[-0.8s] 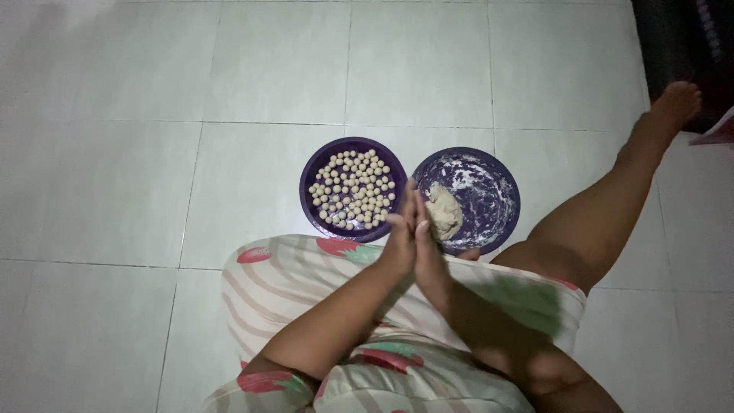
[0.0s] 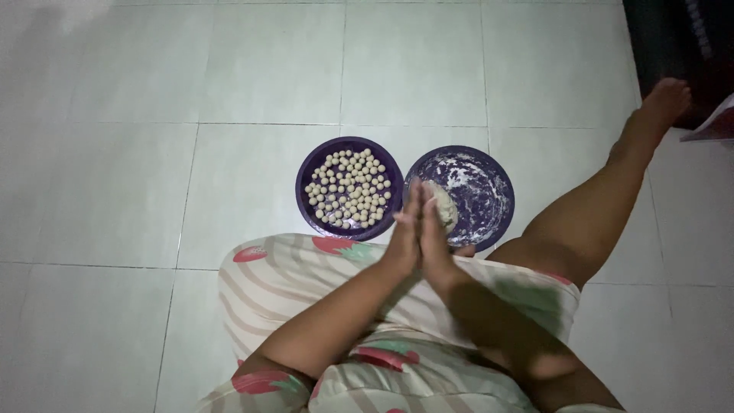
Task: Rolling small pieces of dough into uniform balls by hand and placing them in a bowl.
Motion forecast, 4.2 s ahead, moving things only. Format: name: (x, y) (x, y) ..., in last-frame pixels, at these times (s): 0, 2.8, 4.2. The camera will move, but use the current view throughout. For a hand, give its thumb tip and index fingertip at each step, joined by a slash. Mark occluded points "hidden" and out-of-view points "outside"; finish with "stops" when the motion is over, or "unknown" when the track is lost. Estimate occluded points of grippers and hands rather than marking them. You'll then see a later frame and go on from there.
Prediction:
left hand: (409, 205)/(423, 172) (400, 229)/(416, 191) (401, 226)/(419, 190)

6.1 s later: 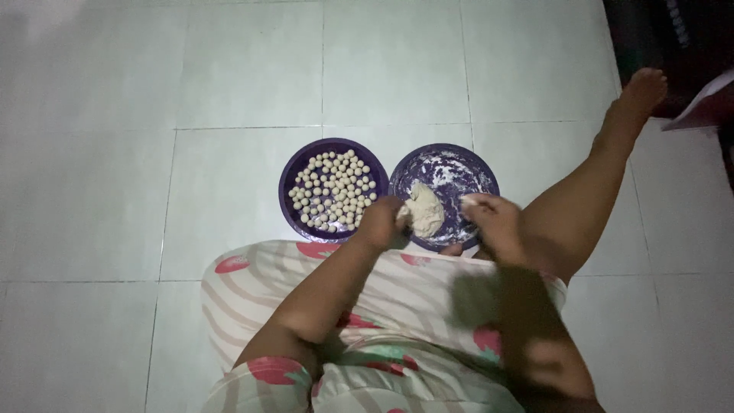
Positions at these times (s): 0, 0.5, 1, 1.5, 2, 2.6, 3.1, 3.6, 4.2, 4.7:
small piece of white dough: (468, 201) (456, 210) (438, 207) (407, 207) (409, 216) (408, 210) (401, 211) (410, 214) (411, 224) (413, 222)
left hand: (409, 222)/(409, 208) (429, 233)/(431, 200) (434, 213)/(435, 204) (401, 205)/(410, 205) (408, 211)/(424, 217) (401, 212)/(415, 213) (410, 208)/(419, 218) (406, 208)/(418, 224) (417, 223)/(427, 230) (399, 204)/(428, 221)
right hand: (462, 211)/(465, 199) (459, 219)/(458, 209) (446, 216)/(445, 207) (418, 225)/(426, 204) (401, 234)/(410, 203) (409, 230)/(409, 202) (404, 243)/(412, 199) (402, 243)/(408, 200) (416, 226)/(414, 223) (411, 229)/(413, 214)

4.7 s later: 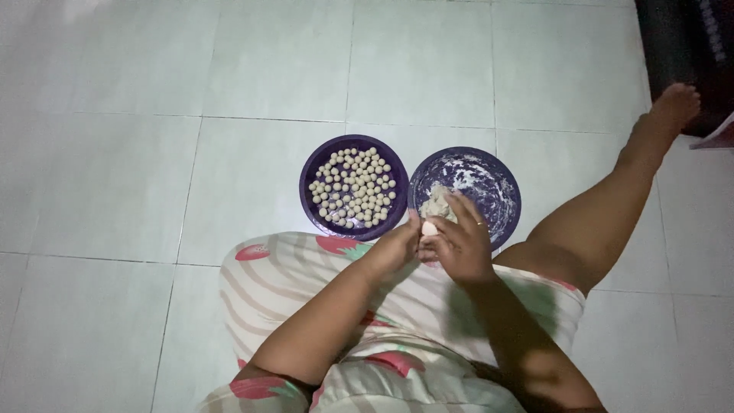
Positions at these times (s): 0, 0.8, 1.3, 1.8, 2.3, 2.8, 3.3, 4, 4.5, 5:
small piece of white dough: (429, 227) (425, 226) (402, 231) hidden hidden hidden hidden hidden (424, 250) hidden
left hand: (416, 208)/(444, 227) (400, 200)/(440, 230) (373, 188)/(430, 188) (406, 207)/(432, 187) (416, 218)/(433, 185) (419, 234)/(427, 188) (399, 227)/(412, 172) (402, 237)/(420, 180) (384, 242)/(414, 183) (386, 234)/(407, 180)
right hand: (425, 234)/(429, 219) (417, 240)/(421, 214) (410, 241)/(404, 216) (447, 209)/(443, 173) (456, 207)/(441, 169) (440, 212)/(438, 173) (456, 216)/(451, 169) (448, 214)/(450, 174) (445, 222)/(445, 180) (439, 232)/(439, 188)

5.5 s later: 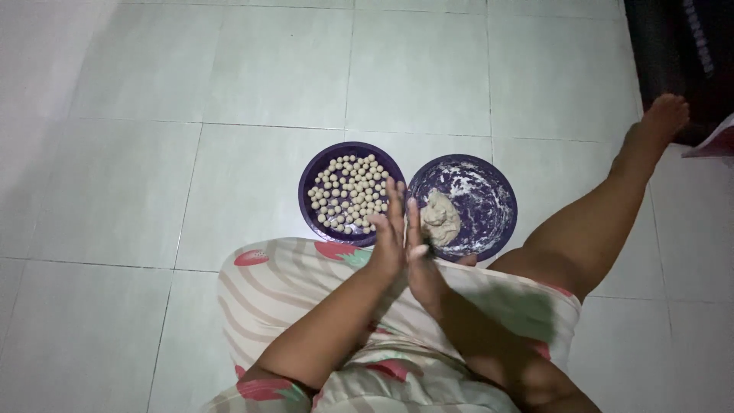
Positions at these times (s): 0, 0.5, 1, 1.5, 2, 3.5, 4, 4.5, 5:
small piece of white dough: hidden hidden hidden hidden hidden hidden hidden (422, 252) (407, 246)
left hand: (371, 217)/(395, 178) (383, 232)/(389, 185) (381, 221)/(392, 178) (381, 225)/(393, 182) (391, 224)/(397, 180) (401, 224)/(405, 187) (408, 236)/(425, 193) (393, 231)/(411, 187) (364, 218)/(383, 200)
right hand: (420, 243)/(418, 195) (412, 245)/(421, 197) (405, 237)/(425, 191) (401, 238)/(431, 193) (415, 234)/(423, 193) (459, 216)/(449, 185) (451, 225)/(431, 191) (449, 223)/(434, 200) (427, 221)/(413, 210)

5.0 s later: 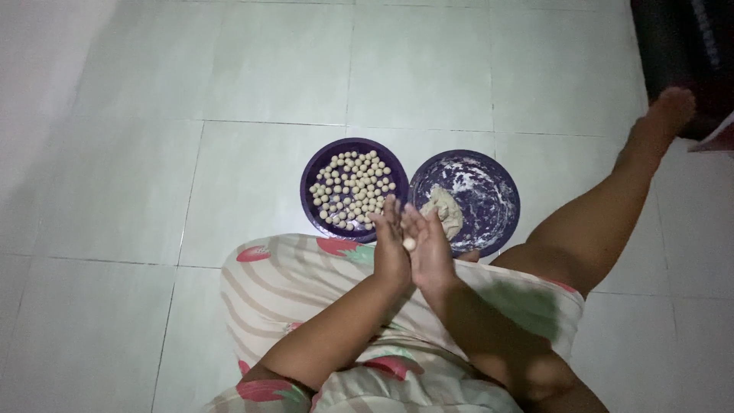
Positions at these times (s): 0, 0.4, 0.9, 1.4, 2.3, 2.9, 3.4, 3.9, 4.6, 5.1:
small piece of white dough: hidden hidden hidden hidden (464, 215) (432, 218) (432, 224) (432, 222) (416, 220) (427, 234)
left hand: (367, 215)/(386, 197) (363, 211)/(377, 204) (433, 233)/(426, 211) (430, 245)/(433, 216) (435, 243)/(436, 211) (426, 225)/(431, 217) (430, 230)/(430, 218) (431, 228)/(435, 213) (409, 212)/(422, 222) (437, 233)/(444, 227)
right hand: (430, 218)/(416, 207) (404, 206)/(394, 203) (460, 221)/(462, 215) (438, 224)/(441, 208) (472, 216)/(470, 211) (435, 237)/(438, 215) (433, 233)/(424, 234) (438, 230)/(430, 224) (417, 243)/(432, 216) (435, 230)/(431, 225)

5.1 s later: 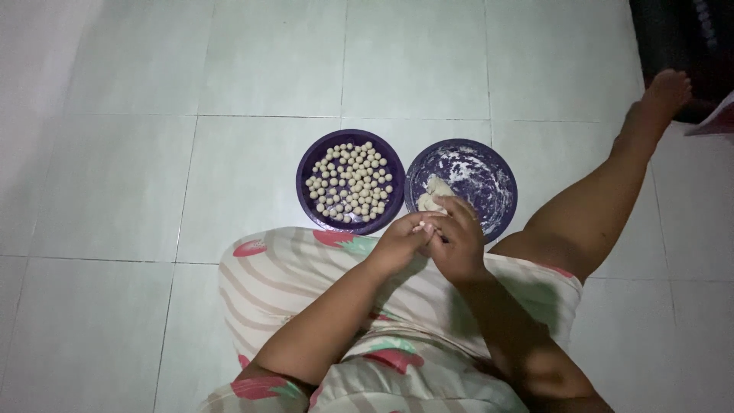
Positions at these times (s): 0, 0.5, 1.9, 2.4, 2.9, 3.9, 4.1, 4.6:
small piece of white dough: (422, 227) (418, 217) (426, 220) (410, 242) (406, 235) hidden hidden hidden
left hand: (432, 226)/(440, 220) (411, 208)/(427, 219) (389, 197)/(438, 211) (372, 192)/(435, 189) (367, 196)/(419, 185) (385, 183)/(421, 167) (397, 196)/(430, 174) (393, 197)/(425, 170)
right hand: (430, 223)/(426, 218) (413, 237)/(425, 211) (419, 226)/(423, 214) (399, 250)/(421, 238) (425, 212)/(421, 215) (445, 231)/(424, 175) (475, 206)/(453, 160) (468, 205)/(447, 164)

